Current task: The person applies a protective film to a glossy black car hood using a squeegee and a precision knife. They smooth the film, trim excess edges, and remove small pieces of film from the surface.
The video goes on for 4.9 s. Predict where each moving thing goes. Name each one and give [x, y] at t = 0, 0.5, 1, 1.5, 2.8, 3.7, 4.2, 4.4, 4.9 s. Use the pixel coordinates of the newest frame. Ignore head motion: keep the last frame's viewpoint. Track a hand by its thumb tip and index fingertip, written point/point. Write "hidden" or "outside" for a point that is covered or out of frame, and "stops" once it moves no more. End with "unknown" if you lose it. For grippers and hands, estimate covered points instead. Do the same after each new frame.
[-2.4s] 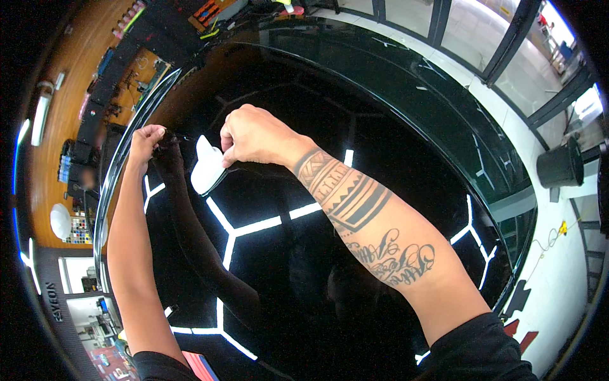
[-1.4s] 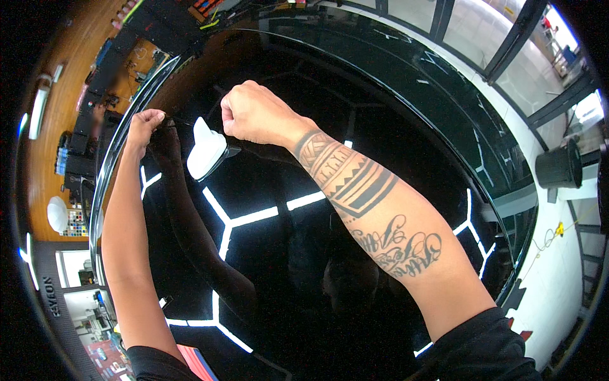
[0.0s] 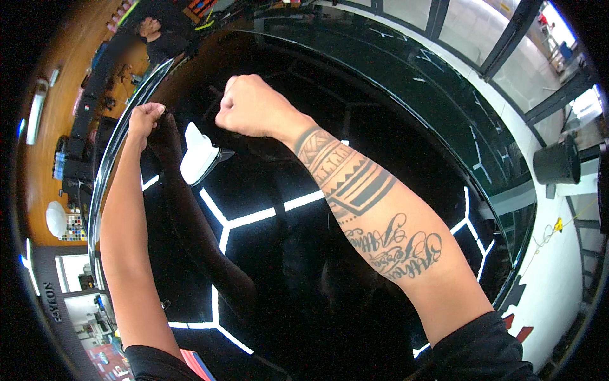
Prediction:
thin strip of glossy black film: [185, 116] [171, 122] [171, 122] [193, 111] [180, 123] [164, 119] [164, 151] [160, 166] [164, 185]
left hand: [162, 107]/[163, 109] [158, 109]/[160, 112] [158, 110]/[160, 111] [156, 105]/[158, 105] [150, 135]/[150, 132] [135, 125]/[136, 124] [141, 169]/[142, 169] [142, 183]/[144, 181] [154, 200]/[154, 200]
right hand: [221, 120]/[226, 120] [221, 152]/[224, 157] [220, 143]/[232, 156] [243, 128]/[256, 147] [216, 108]/[235, 109] [221, 102]/[237, 103] [225, 104]/[237, 103] [224, 105]/[237, 103] [212, 112]/[229, 110]

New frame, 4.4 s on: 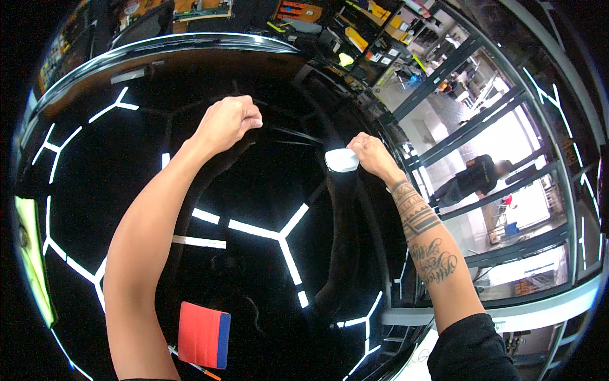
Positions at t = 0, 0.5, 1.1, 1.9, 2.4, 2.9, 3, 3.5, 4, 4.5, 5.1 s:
thin strip of glossy black film: [292, 133] [289, 150] [297, 153] [298, 159] [300, 159] [299, 158] [300, 157] [301, 155] [296, 144] [301, 119] [327, 107]
left hand: [257, 122]/[254, 121] [260, 147]/[254, 146] [266, 160]/[263, 159] [271, 167]/[265, 165] [273, 165]/[267, 163] [272, 163]/[266, 161] [272, 162]/[267, 161] [273, 156]/[268, 156] [265, 139]/[258, 140] [272, 93]/[268, 93] [309, 60]/[303, 62]

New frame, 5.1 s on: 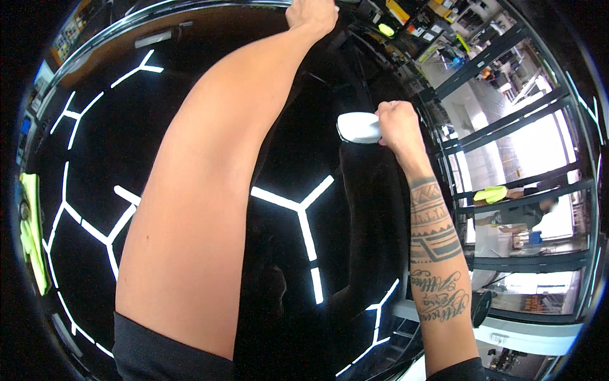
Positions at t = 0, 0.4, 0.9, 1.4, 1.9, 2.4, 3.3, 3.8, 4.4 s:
thin strip of glossy black film: [355, 62] [335, 56] [304, 76] [298, 92] [294, 103] [292, 123] [349, 153] [356, 149] [359, 207]
left hand: [333, 6]/[326, 9] outside/[295, 7] [260, 44]/[254, 41] [249, 82]/[245, 81] [250, 97]/[246, 97] [257, 126]/[253, 124] [340, 212]/[333, 208] [370, 198]/[357, 194] [364, 207]/[366, 204]
right hand: [384, 104]/[378, 117] [378, 106]/[373, 118] [385, 106]/[377, 117] [385, 108]/[379, 115] [374, 107]/[379, 113] [367, 110]/[375, 113] [375, 114]/[367, 115] [362, 147]/[365, 176] [351, 162]/[348, 181]

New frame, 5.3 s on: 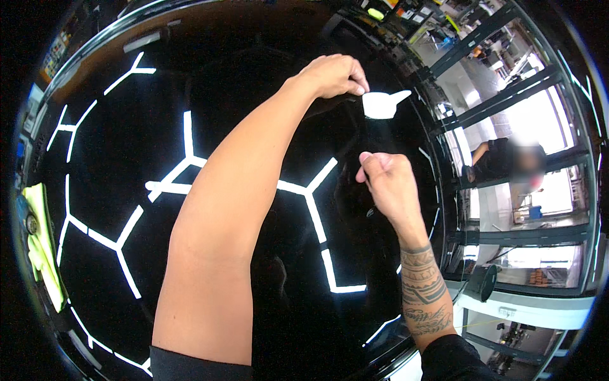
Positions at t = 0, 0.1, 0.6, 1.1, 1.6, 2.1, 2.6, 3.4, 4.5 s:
thin strip of glossy black film: [365, 141] [364, 143] [359, 146] [368, 150] [361, 146] [378, 148] [383, 153] [389, 145] [398, 123]
left hand: [358, 92]/[361, 88] [357, 91]/[361, 89] [357, 90]/[363, 85] [353, 95]/[362, 89] [352, 95]/[361, 89] [353, 97]/[361, 90] [354, 95]/[360, 89] [355, 89]/[362, 86] [350, 106]/[355, 85]
right hand: [365, 154]/[362, 180] [366, 156]/[365, 182] [361, 160]/[361, 186] [372, 168]/[370, 193] [366, 164]/[369, 186] [388, 172]/[391, 194] [394, 176]/[398, 199] [403, 171]/[413, 189] [414, 125]/[429, 137]

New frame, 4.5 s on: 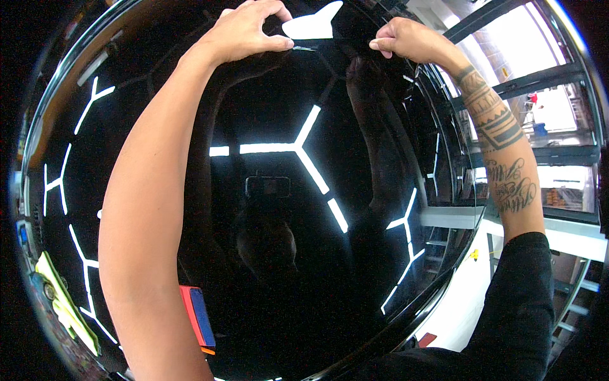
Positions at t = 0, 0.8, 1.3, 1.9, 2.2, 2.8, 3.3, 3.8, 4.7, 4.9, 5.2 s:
thin strip of glossy black film: [350, 47] [343, 38] [355, 33] [360, 73] [358, 58] [351, 39] [346, 35] [337, 31] [348, 33] [336, 30] [332, 29]
left hand: [282, 46]/[282, 21] [282, 50]/[284, 25] [273, 40]/[278, 21] [279, 41]/[280, 25] [279, 42]/[281, 27] [279, 44]/[281, 27] [279, 42]/[282, 24] [289, 41]/[281, 19] [299, 41]/[288, 22] stops
right hand: [369, 44]/[394, 53] [362, 37]/[377, 44] [369, 44]/[388, 54] [370, 91]/[386, 112] [369, 72]/[387, 86] [364, 48]/[381, 60] [358, 39]/[374, 48] [349, 30]/[368, 36] [364, 31]/[375, 38] [358, 27]/[369, 24] [354, 23]/[365, 17]

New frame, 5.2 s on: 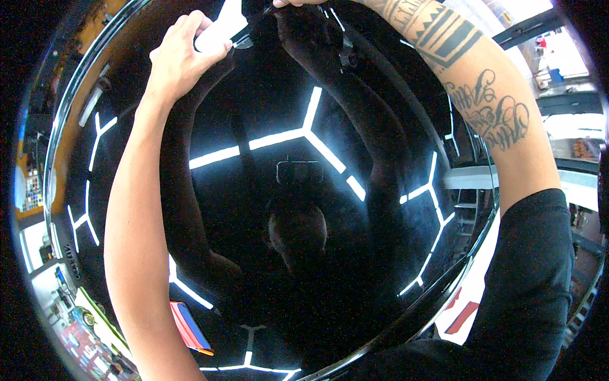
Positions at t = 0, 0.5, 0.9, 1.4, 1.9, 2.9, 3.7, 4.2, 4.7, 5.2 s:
thin strip of glossy black film: [261, 17] [249, 21] [255, 28] [246, 23] [234, 28] [257, 24] [243, 24] [236, 25] [243, 28] [246, 26]
left hand: [223, 45]/[209, 31] [221, 46]/[200, 32] [226, 47]/[207, 30] [220, 41]/[201, 31] [198, 49]/[198, 32] [210, 39]/[193, 30] [213, 34]/[175, 35] [195, 63]/[195, 34] [220, 40]/[203, 27] [227, 41]/[207, 28]
right hand: [278, 3]/outside [269, 3]/outside [281, 3]/[285, 3] outside outside outside [230, 9]/[235, 3] [253, 11]/[258, 3] [252, 20]/[256, 18] [263, 18]/[265, 18]

